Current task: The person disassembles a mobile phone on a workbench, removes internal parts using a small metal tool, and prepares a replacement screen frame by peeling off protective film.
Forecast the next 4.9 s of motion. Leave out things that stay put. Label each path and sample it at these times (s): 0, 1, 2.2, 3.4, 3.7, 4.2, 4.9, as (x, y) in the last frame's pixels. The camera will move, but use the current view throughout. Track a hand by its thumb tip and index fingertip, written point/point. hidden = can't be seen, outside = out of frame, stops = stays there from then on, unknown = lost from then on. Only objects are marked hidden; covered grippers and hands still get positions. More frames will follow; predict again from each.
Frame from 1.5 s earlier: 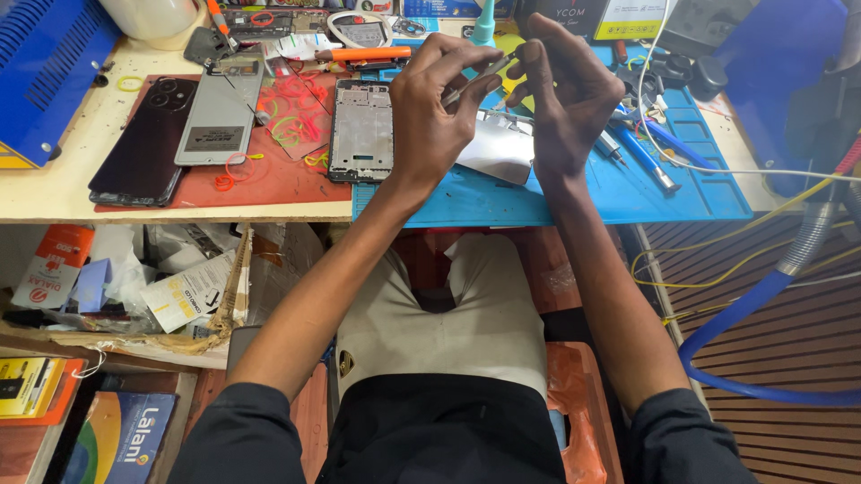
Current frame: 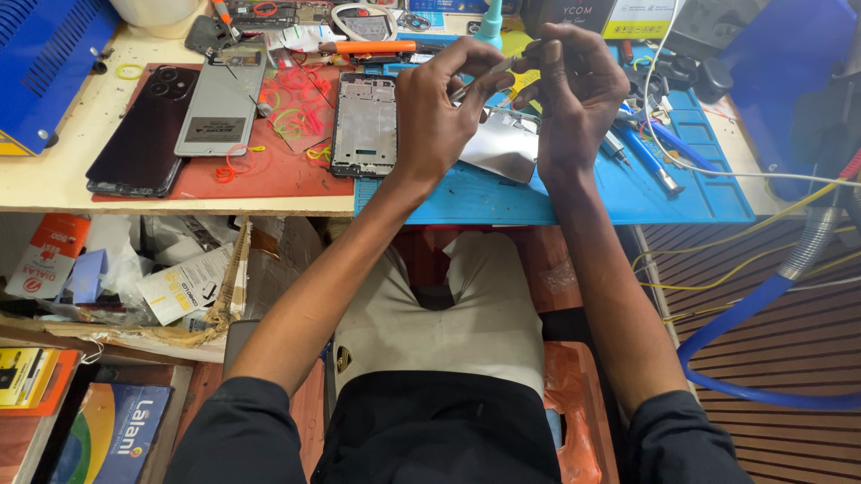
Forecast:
left hand: (508, 74)/(503, 61) (510, 71)/(495, 56) (504, 74)/(505, 41) (506, 73)/(499, 65) (514, 75)/(494, 56) (509, 73)/(499, 56) (514, 77)/(501, 60)

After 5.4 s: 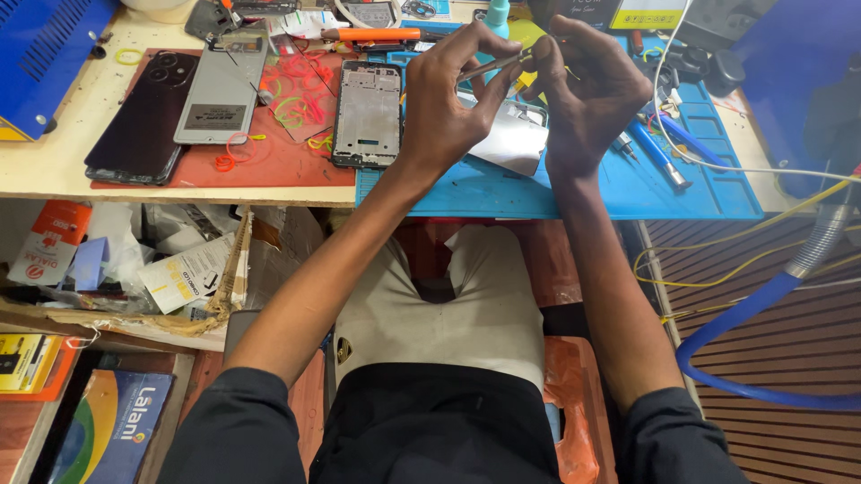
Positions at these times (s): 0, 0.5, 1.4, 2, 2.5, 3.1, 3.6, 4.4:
metal tweezers: (487, 67) (489, 64) (486, 69) (484, 75) (484, 68) (474, 63) (461, 67) (465, 48)
right hand: (545, 41)/(557, 19) (538, 46)/(548, 27) (536, 53)/(539, 45) (528, 57)/(574, 46) (547, 48)/(584, 35) (539, 50)/(567, 32) (537, 53)/(543, 50) (542, 52)/(544, 40)

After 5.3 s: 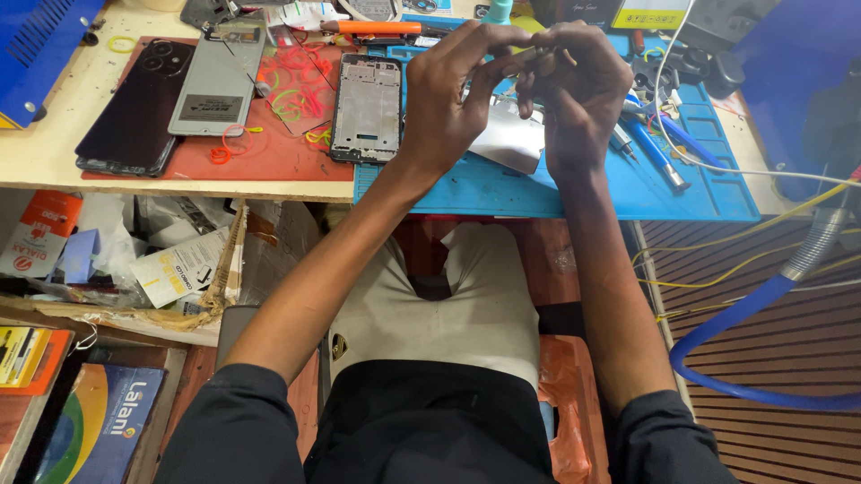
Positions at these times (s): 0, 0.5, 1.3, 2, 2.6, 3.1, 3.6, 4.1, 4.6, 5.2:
metal tweezers: (482, 70) (482, 73) (479, 63) (497, 57) (501, 76) (484, 98) (482, 107) (481, 77) (489, 74) (487, 68)
tiny dark phone component: (537, 47) (536, 48) (536, 40) (543, 42) (545, 54) (532, 75) (520, 81) (518, 47) (517, 58) (515, 51)
left hand: (514, 51)/(524, 31) (512, 54)/(519, 37) (508, 52)/(525, 29) (520, 54)/(536, 32) (537, 63)/(536, 48) (520, 89)/(522, 75) (514, 110)/(505, 95) (520, 63)/(504, 57) stops
right hand: (540, 62)/(542, 39) (555, 49)/(563, 28) (545, 46)/(550, 30) (551, 45)/(554, 25) (555, 50)/(558, 31) (545, 70)/(545, 62) (533, 84)/(531, 77) (534, 49)/(530, 53) stops

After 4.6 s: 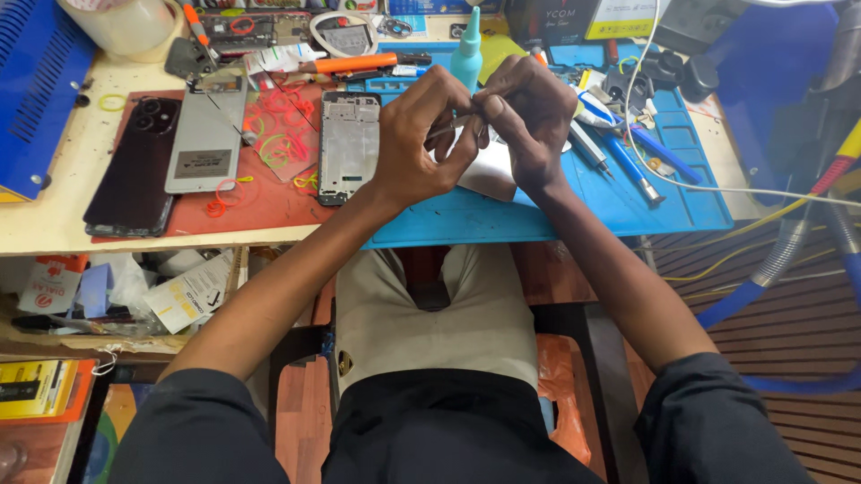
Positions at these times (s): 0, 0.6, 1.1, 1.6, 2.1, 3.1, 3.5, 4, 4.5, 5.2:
left hand: (476, 119)/(461, 116) (475, 119)/(460, 115) (475, 121)/(460, 113) (475, 121)/(464, 115) (468, 121)/(463, 108) (472, 119)/(470, 99) (472, 121)/(465, 99) (470, 118)/(462, 98) (468, 116)/(454, 112) (473, 118)/(452, 116)
right hand: (489, 103)/(489, 100) (486, 100)/(488, 100) (486, 101)/(490, 101) (491, 100)/(490, 103) (498, 99)/(489, 91) (499, 95)/(502, 86) (496, 95)/(500, 88) (492, 96)/(494, 79) (489, 95)/(492, 81) (487, 99)/(492, 96)

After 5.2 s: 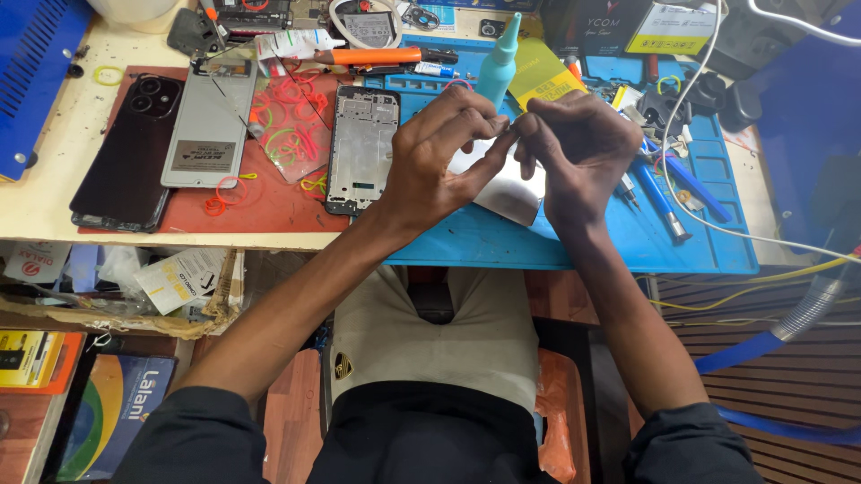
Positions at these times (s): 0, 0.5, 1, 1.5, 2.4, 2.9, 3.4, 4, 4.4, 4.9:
metal tweezers: (476, 134) (478, 134) (482, 137) (484, 143) (481, 130) (487, 123) (483, 126) (486, 129) (491, 129) (491, 124)
tiny dark phone component: (514, 124) (514, 121) (515, 126) (516, 132) (516, 117) (524, 109) stops
left hand: (510, 138)/(488, 136) (510, 138)/(489, 137) (509, 138)/(499, 128) (513, 143)/(509, 131) (508, 131)/(501, 114) (508, 129)/(509, 104) (509, 128)/(505, 107) (510, 132)/(511, 109) (504, 130)/(506, 107) (499, 132)/(507, 101)
right hand: (528, 118)/(533, 116) (528, 116)/(534, 119) (530, 119)/(539, 123) (529, 125)/(533, 126) (529, 116)/(531, 110) (538, 112)/(540, 103) (534, 117)/(531, 97) (537, 115)/(535, 110) (541, 117)/(545, 116) (537, 113)/(541, 117)

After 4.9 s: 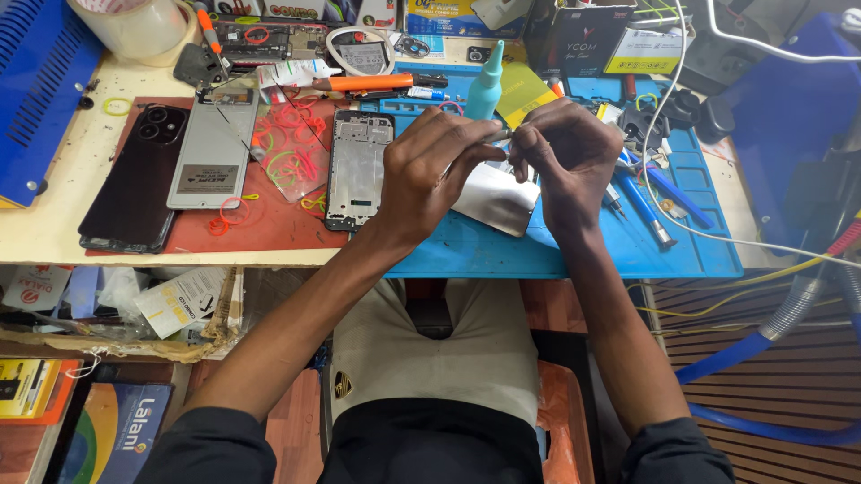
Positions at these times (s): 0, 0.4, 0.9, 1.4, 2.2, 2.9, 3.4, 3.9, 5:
metal tweezers: (480, 141) (484, 139) (481, 135) (483, 135) (493, 136) (492, 132) (491, 135) (492, 135) (505, 135)
tiny dark phone component: (513, 132) (519, 132) (514, 126) (517, 123) (525, 124) (529, 121) (522, 125) (523, 125) (531, 112)
right hand: (522, 131)/(525, 135) (532, 129)/(538, 144) (517, 131)/(522, 120) (521, 123)/(524, 127) (532, 118)/(536, 129) (541, 119)/(532, 116) (528, 122)/(530, 126) (533, 122)/(536, 132) (539, 115)/(536, 121)

